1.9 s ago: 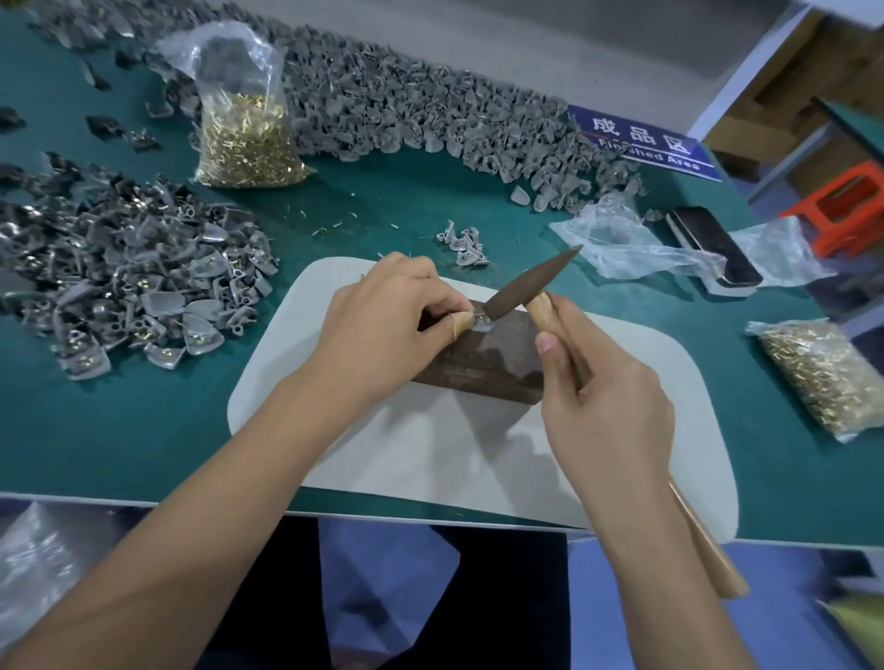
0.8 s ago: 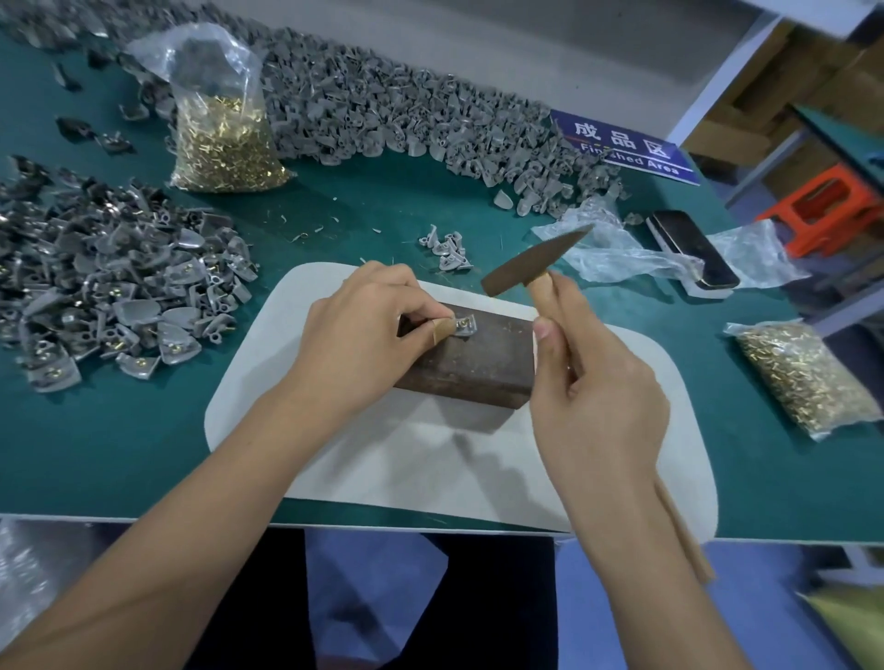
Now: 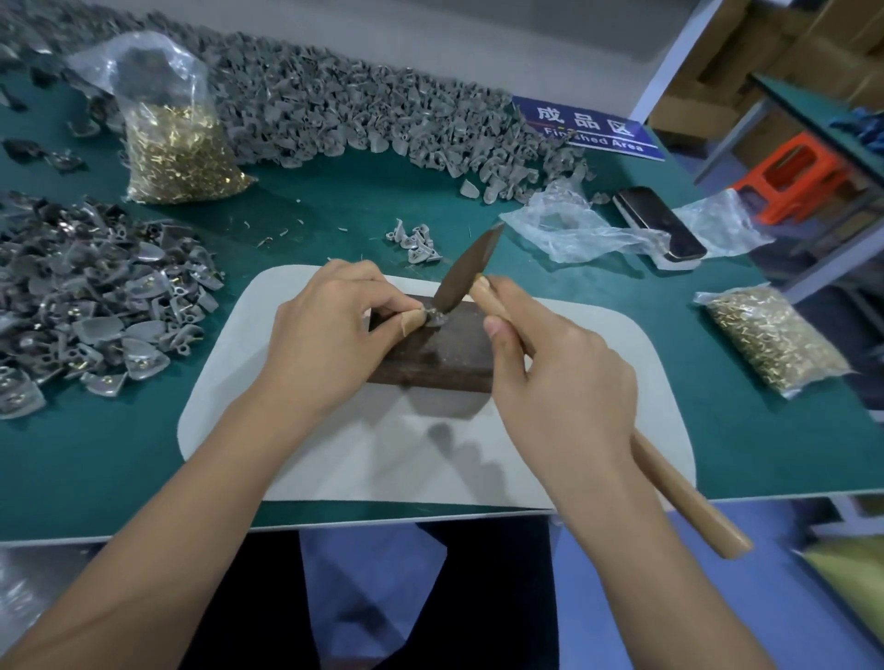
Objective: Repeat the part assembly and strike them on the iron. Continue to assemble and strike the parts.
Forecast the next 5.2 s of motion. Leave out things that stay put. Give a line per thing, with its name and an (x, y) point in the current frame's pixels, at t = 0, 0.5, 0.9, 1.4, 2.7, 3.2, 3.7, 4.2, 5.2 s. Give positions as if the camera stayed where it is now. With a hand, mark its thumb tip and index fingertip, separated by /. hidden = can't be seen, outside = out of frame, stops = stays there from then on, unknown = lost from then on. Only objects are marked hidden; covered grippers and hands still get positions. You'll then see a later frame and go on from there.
wooden-handled hammer: (489, 298) (497, 300) (485, 308) (513, 286) (497, 299) (508, 300) (472, 304) (540, 317) (573, 361)
small gray buckle part: (434, 318) (434, 316) (432, 319) (433, 315) (427, 323) (428, 322) (425, 322) (425, 315) (420, 289)
left hand: (420, 311)/(419, 313) (423, 311)/(419, 313) (422, 310)/(417, 315) (420, 310)/(417, 312) (410, 316)/(416, 314) (416, 306)/(421, 307) (413, 305)/(419, 306) (410, 303)/(413, 303) (401, 291)/(407, 285)
right hand: (501, 321)/(492, 278) (508, 320)/(500, 276) (503, 319)/(492, 275) (528, 308)/(528, 263) (525, 309)/(499, 329) (540, 308)/(521, 311) (498, 301)/(492, 315) (564, 349)/(552, 320) (456, 277)/(451, 262)

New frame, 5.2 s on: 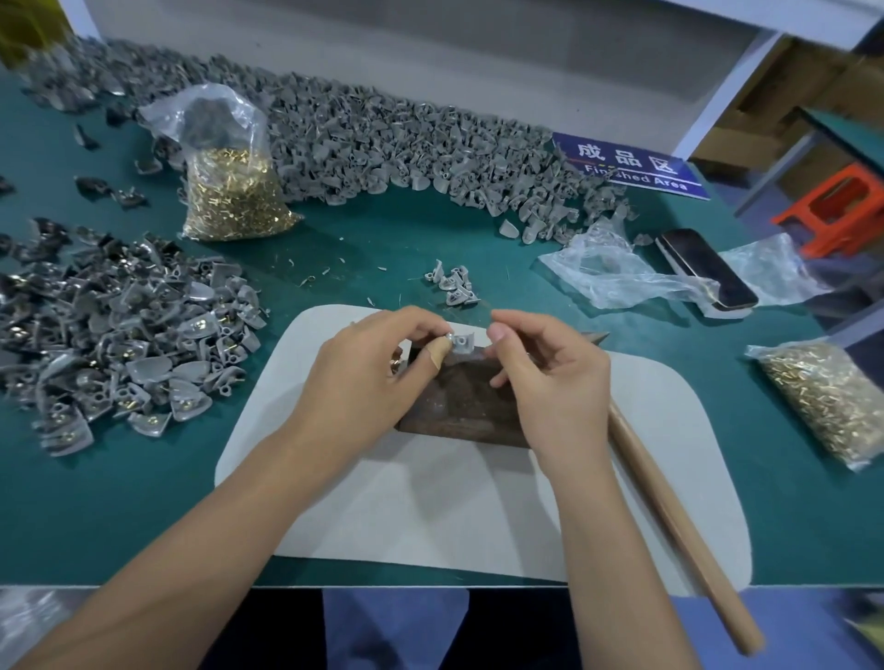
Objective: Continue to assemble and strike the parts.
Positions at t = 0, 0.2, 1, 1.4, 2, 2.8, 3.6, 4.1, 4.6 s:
small gray buckle part: (461, 341) (469, 351) (449, 328) (455, 337) (457, 338) (452, 347) (452, 342) stops
left hand: (442, 343)/(449, 336) (446, 356)/(452, 348) (432, 343)/(432, 326) (439, 341)/(444, 325) (443, 347)/(453, 331) stops
right hand: (498, 329)/(495, 315) (493, 334)/(495, 308) (475, 340)/(467, 330) (469, 339)/(461, 327) (471, 343)/(466, 332) (462, 349)/(454, 340) (465, 348)/(463, 348) (462, 347)/(457, 347) (470, 345)/(463, 345)

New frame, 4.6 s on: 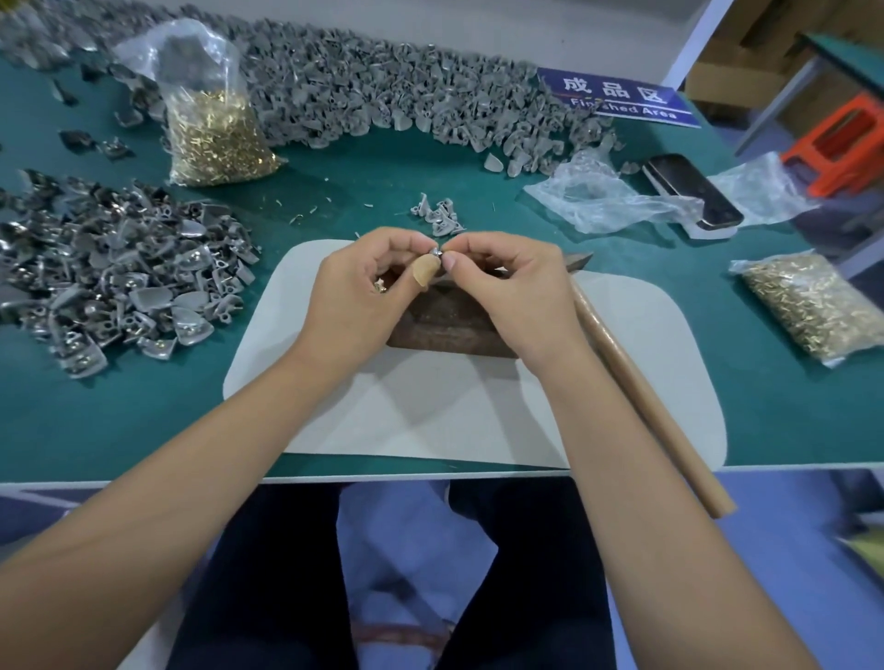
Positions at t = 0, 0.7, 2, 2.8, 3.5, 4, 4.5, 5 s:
wooden-handled hammer: (602, 337) (602, 337) (545, 248) (516, 259) (503, 258) (493, 263) (507, 259) (500, 251)
small gray buckle part: (438, 256) (437, 253) (449, 286) stops
left hand: (432, 262)/(431, 249) (432, 259)/(429, 252) (436, 281)/(435, 278) (428, 268)/(425, 265) (430, 271)/(430, 267) (430, 275)/(429, 267) (431, 275)/(431, 268) (433, 274)/(436, 265)
right hand: (454, 261)/(446, 262) (452, 263)/(443, 254) (550, 264)/(556, 288) (524, 261)/(527, 282) (520, 260)/(509, 270) (502, 255)/(488, 251) (524, 261)/(504, 249) (520, 256)/(494, 248)

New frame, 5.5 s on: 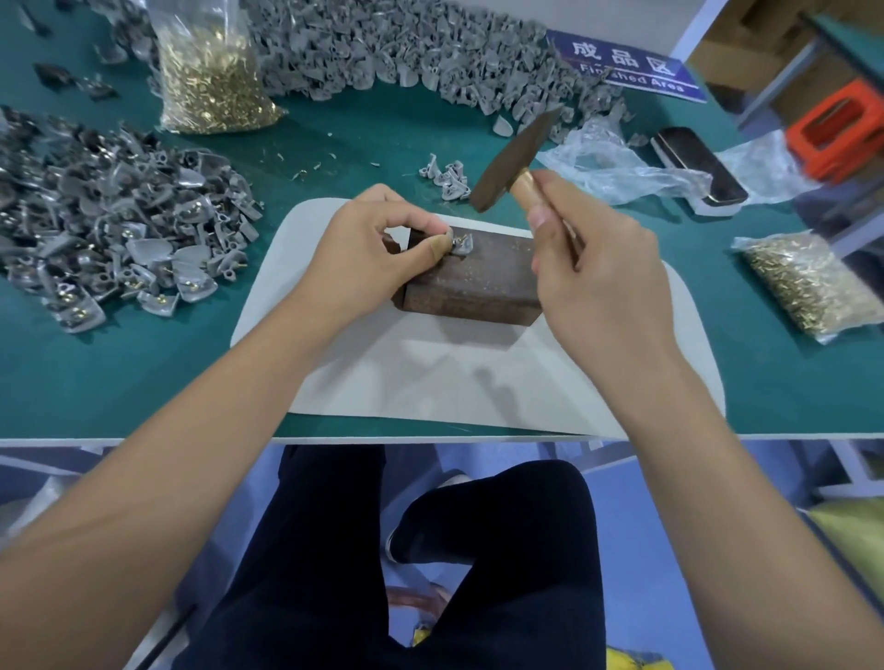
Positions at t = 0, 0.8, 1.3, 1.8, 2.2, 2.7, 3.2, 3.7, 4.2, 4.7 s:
wooden-handled hammer: (529, 193) (526, 228) (569, 276) (603, 313) stops
small gray buckle part: (461, 244) (460, 243) (461, 239) (449, 223) (450, 225) (450, 220) (456, 216) (453, 220) (454, 219) (453, 227)
left hand: (447, 235)/(450, 226) (445, 241)/(447, 233) (445, 237)/(449, 232) (430, 233)/(439, 217) (431, 235)/(435, 218) (430, 228)/(434, 215) (433, 221)/(439, 208) (434, 219)/(442, 207) (436, 222)/(446, 210) (436, 227)/(447, 216)
right hand: (549, 209)/(527, 186) (539, 228)/(514, 227) (545, 224)/(535, 214) (465, 227)/(459, 227) (467, 226)/(460, 225) (492, 186)/(477, 229) (482, 206)/(473, 198) (470, 216)/(468, 214) (467, 211)/(460, 214) (465, 232)/(465, 232)

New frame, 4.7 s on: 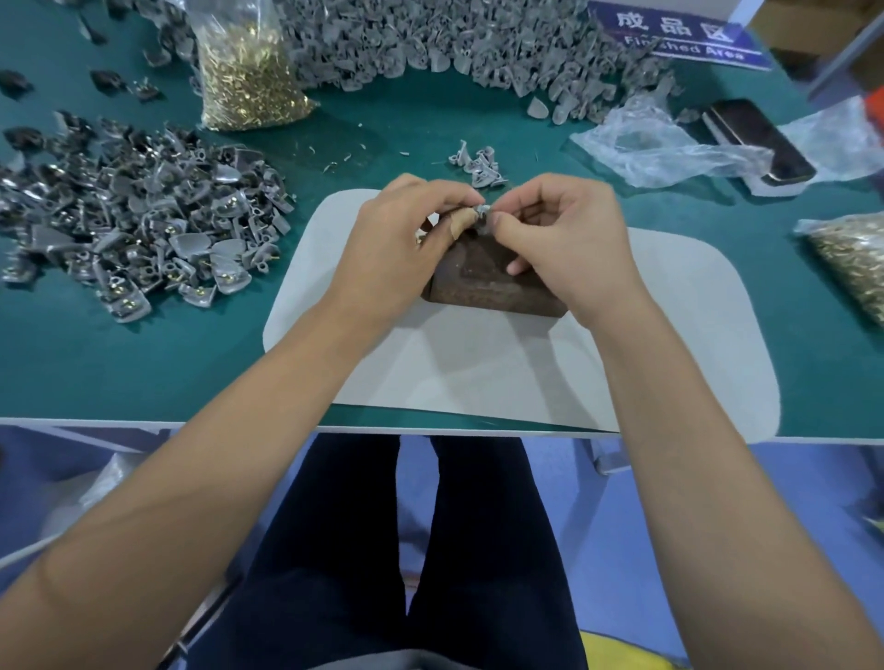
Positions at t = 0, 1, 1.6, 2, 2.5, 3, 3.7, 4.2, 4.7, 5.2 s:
wooden-handled hammer: (643, 305) (643, 305) (643, 305) (643, 305) (643, 305) (605, 248) (589, 164) (584, 173) (551, 208) (544, 207)
small gray buckle part: (482, 215) (474, 205) (475, 205) (467, 199) (481, 211) (495, 235) (484, 228) stops
left hand: (464, 217)/(476, 204) (461, 204)/(464, 195) (465, 203)/(475, 191) (459, 200)/(460, 186) (475, 216)/(481, 200) (482, 231)/(485, 221) (467, 227)/(470, 219) (469, 225)/(472, 219) (467, 226)/(468, 221) (465, 225)/(464, 221)
right hand: (495, 221)/(495, 220) (488, 207)/(480, 206) (486, 208)/(480, 203) (480, 207)/(473, 202) (495, 212)/(483, 196) (614, 291)/(626, 281) (595, 202)/(584, 195) (565, 201)/(585, 193) (550, 218)/(537, 240) (544, 217)/(545, 251)

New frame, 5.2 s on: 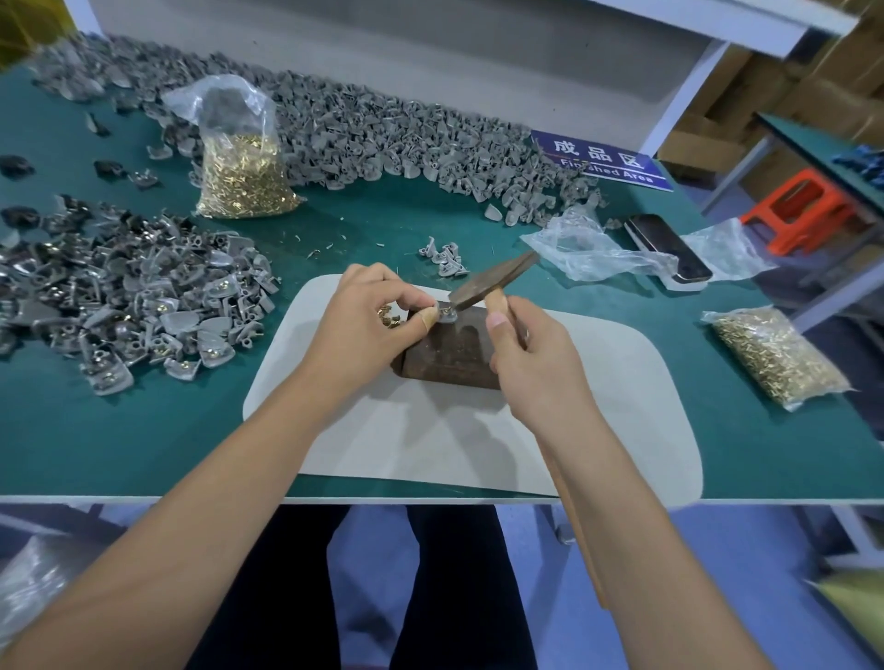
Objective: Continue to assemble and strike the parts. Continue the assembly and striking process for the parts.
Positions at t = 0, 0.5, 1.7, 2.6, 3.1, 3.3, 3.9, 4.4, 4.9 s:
wooden-handled hammer: (499, 305) (493, 309) (560, 322) (500, 290) (574, 318) (555, 324) (571, 368) stops
small gray buckle part: (446, 314) (444, 314) (447, 314) (447, 322) (446, 319) (418, 273) (357, 244) (414, 267) (432, 287)
left hand: (433, 312)/(433, 309) (431, 311)/(433, 309) (436, 312)/(440, 308) (441, 309)/(440, 309) (437, 310)/(437, 309) (401, 272)/(403, 274) (337, 250)/(339, 251) (403, 272)/(402, 260) (423, 292)/(431, 279)
right hand: (499, 310)/(501, 337) (494, 313)/(490, 341) (566, 339)/(564, 329) (513, 309)/(508, 274) (583, 327)/(586, 352) (560, 325)/(556, 335) (416, 304)/(404, 300) (458, 270)/(449, 255) (448, 291)/(442, 289)

